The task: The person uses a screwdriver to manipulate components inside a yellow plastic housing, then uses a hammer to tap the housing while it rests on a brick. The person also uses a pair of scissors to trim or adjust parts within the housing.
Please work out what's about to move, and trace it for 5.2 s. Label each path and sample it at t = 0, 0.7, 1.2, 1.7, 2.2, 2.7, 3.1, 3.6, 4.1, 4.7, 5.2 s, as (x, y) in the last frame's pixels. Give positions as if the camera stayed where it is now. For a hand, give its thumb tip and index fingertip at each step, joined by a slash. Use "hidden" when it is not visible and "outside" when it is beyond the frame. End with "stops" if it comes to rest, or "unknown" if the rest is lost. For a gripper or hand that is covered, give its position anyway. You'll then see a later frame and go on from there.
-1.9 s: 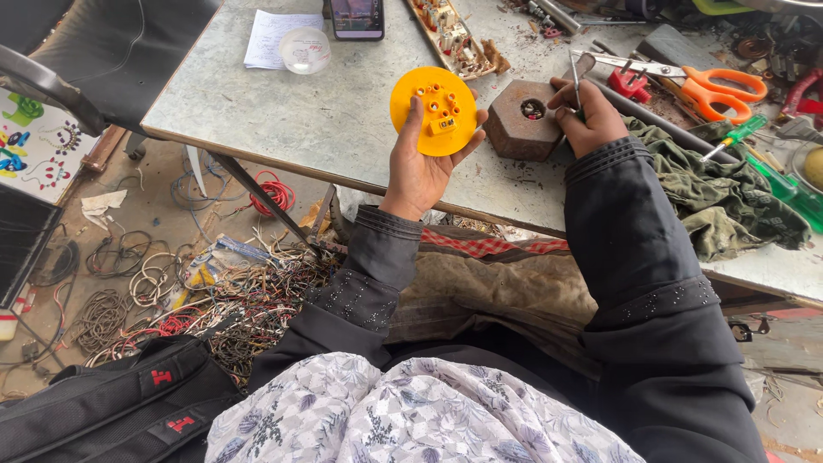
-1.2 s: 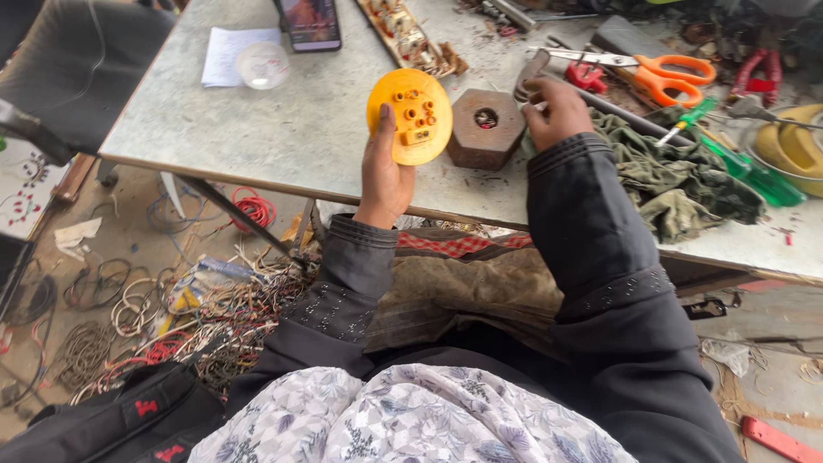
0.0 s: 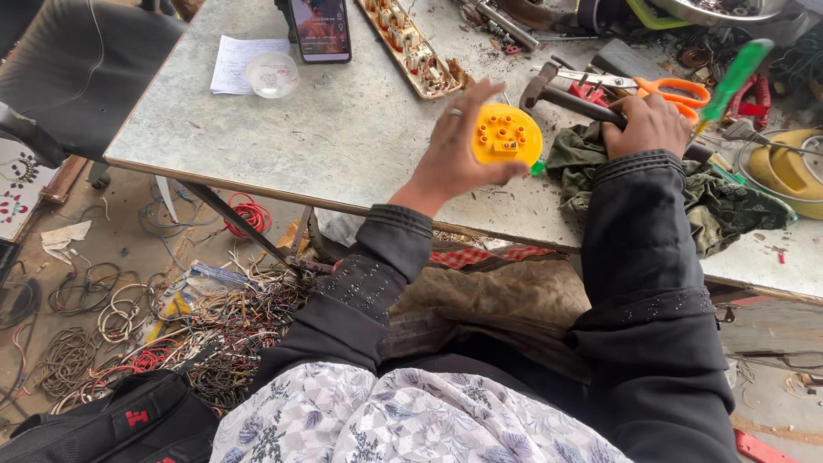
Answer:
claw hammer with dark handle: (602, 114) (650, 42) (626, 69) (559, 146) (596, 114) (623, 87) (596, 119) (676, 91) (672, 111) (554, 152) (639, 125)
olive green cloth rag: (701, 195) (633, 153) (619, 180) stops
slim green tester screwdriver: (729, 85) (635, 117) stops
left hand: (521, 168)/(496, 90) (522, 171)/(491, 91) (521, 170)/(488, 85) (521, 162)/(481, 74) (519, 163)/(478, 72) (519, 164)/(474, 74) (520, 167)/(473, 76) (518, 166)/(471, 76) (519, 167)/(471, 79) (519, 167)/(474, 77) (498, 109)/(426, 47)
right hand: (604, 127)/(616, 110) (656, 86)/(647, 70) (629, 134)/(642, 86) (595, 197)/(595, 138) (611, 167)/(618, 105) (631, 164)/(643, 99) (609, 180)/(621, 120) (647, 160)/(666, 91) (620, 159)/(634, 92) (562, 196)/(571, 135) (640, 161)/(657, 112)

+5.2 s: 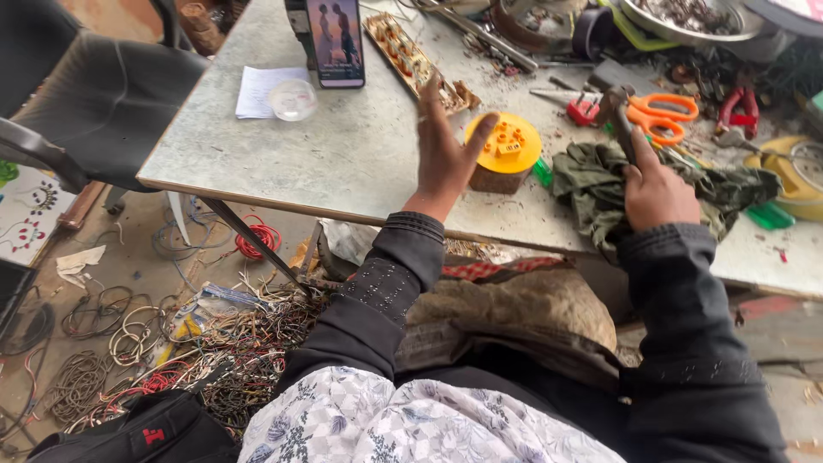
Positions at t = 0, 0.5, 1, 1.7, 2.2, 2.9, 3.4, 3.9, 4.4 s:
smartphone: (336, 39) (343, 4) (338, 15) (316, 20) (308, 20) (313, 51) stops
left hand: (495, 123)/(428, 70) (383, 46)/(303, 4) (341, 54)/(285, 7) (340, 57)/(272, 12) (345, 46)/(272, 8) (522, 175)/(507, 106) (516, 167)/(491, 105) (519, 179)/(491, 106) (523, 184)/(494, 105)

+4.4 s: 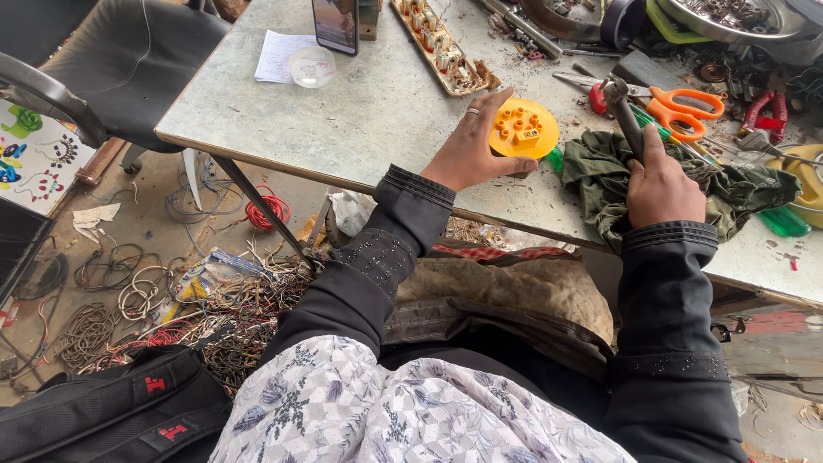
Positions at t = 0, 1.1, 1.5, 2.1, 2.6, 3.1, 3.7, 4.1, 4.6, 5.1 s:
claw hammer with dark handle: (629, 127) (628, 130) (625, 131) (625, 131) (630, 130) (628, 118) (756, 100) (741, 82) (633, 99) (641, 125)
left hand: (534, 173)/(511, 90) (542, 161)/(509, 87) (541, 170)/(509, 89) (540, 164)/(510, 88) (536, 161)/(503, 83) (533, 163)/(501, 84) (535, 163)/(496, 77) (531, 163)/(488, 75) (533, 163)/(490, 73) (522, 131)/(479, 60)
right hand: (635, 163)/(656, 123) (632, 163)/(654, 126) (630, 164)/(652, 127) (628, 164)/(650, 127) (632, 164)/(655, 121) (636, 175)/(658, 120) (674, 148)/(718, 89) (647, 150)/(654, 103) (636, 160)/(661, 101) (642, 158)/(656, 115)

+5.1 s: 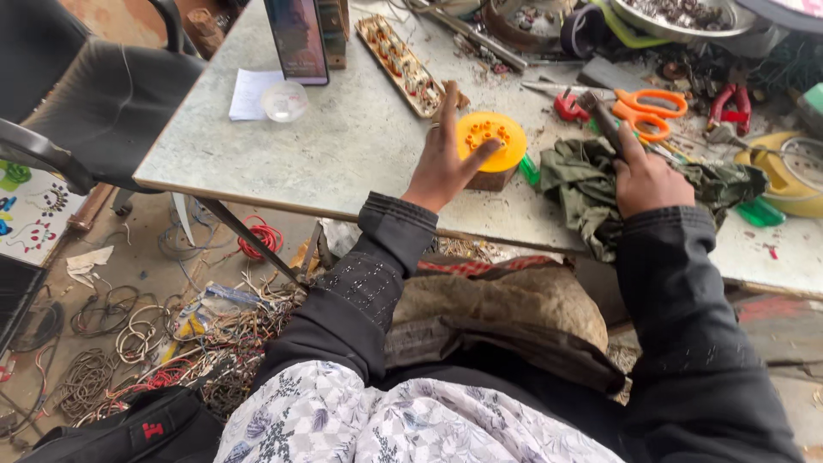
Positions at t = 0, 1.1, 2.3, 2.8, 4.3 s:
claw hammer with dark handle: (610, 131) (581, 92) (582, 138) (585, 138) (535, 77)
left hand: (493, 147)/(443, 81) (323, 64)/(239, 22) (510, 190)/(481, 116) (517, 182)/(485, 107) (501, 187)/(462, 103)
right hand: (614, 163)/(624, 120) (612, 167)/(620, 127) (614, 170)/(625, 132) (614, 171)/(625, 131) (622, 150)/(629, 96)

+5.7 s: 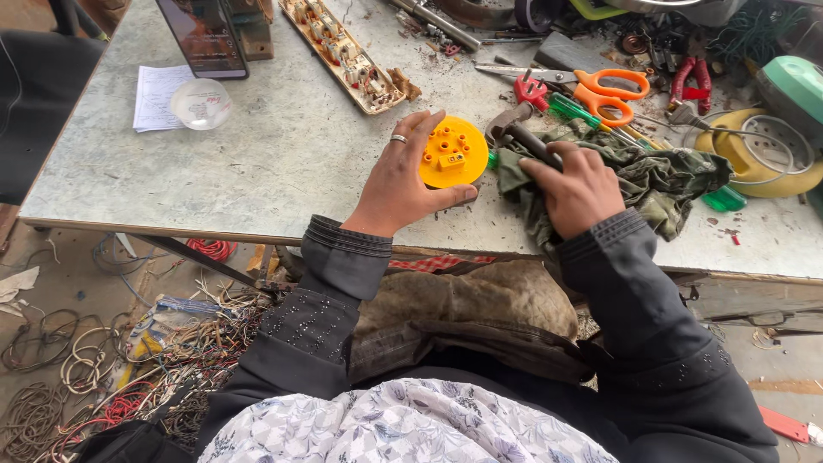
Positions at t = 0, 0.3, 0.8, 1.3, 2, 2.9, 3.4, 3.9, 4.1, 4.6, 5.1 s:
yellow round plastic housing: (450, 152) (452, 156) (453, 160) (462, 159) (459, 161) (472, 154) stops
claw hammer with dark handle: (540, 148) (572, 136) (637, 185) (637, 185) (637, 185) (612, 157) (633, 152) (624, 154) (619, 152) (613, 156) (610, 153)
thin metal punch rod: hidden hidden hidden (501, 48) (558, 15) (468, 118) (469, 115) (471, 117) (477, 116) stops
left hand: (472, 197)/(439, 114) (474, 202)/(442, 118) (472, 205)/(445, 119) (476, 209)/(452, 119) (472, 186)/(444, 103) (486, 117)/(501, 94) (495, 115)/(507, 85) (491, 118)/(506, 84) (496, 126)/(511, 94) (496, 128)/(512, 119) (495, 135)/(504, 126)
right hand: (552, 176)/(535, 156) (601, 158)/(576, 142) (533, 55)/(526, 53) (518, 63)/(515, 57) outside (603, 160)/(604, 154) (611, 164)/(615, 153) (618, 165)/(613, 151) (617, 165)/(612, 148) (609, 168)/(611, 147) (608, 166)/(610, 138)

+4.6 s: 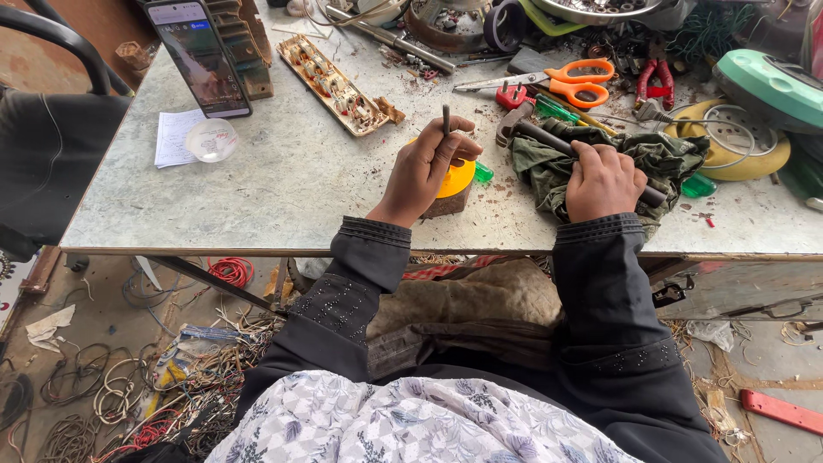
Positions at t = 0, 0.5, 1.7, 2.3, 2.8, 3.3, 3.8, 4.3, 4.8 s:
yellow round plastic housing: (449, 170) (449, 170) (449, 170) (449, 170) (449, 170) (449, 170) (436, 151) (486, 178) (504, 235)
claw hammer with dark handle: (570, 150) (570, 149) outside (518, 52) (573, 34) (537, 145) (565, 166) stops
thin metal punch rod: (446, 131) (444, 127) (447, 126) (445, 126) (442, 128) (398, 124) (369, 121) (377, 140) (386, 162)
left hand: (456, 136)/(470, 127) (457, 143)/(465, 135) (453, 144)/(460, 141) (453, 140)/(458, 141) (452, 143)/(460, 138) (416, 135)/(436, 126) (384, 132)/(392, 114) (411, 143)/(378, 116) (409, 180)/(435, 151)
right hand: (576, 164)/(575, 145) (577, 162)/(575, 137) (650, 100)/(653, 8) (575, 142)/(558, 96) (585, 113)/(583, 42) (546, 155)/(527, 130) (469, 163)/(482, 119) (516, 206)/(515, 209) (519, 258)/(522, 265)

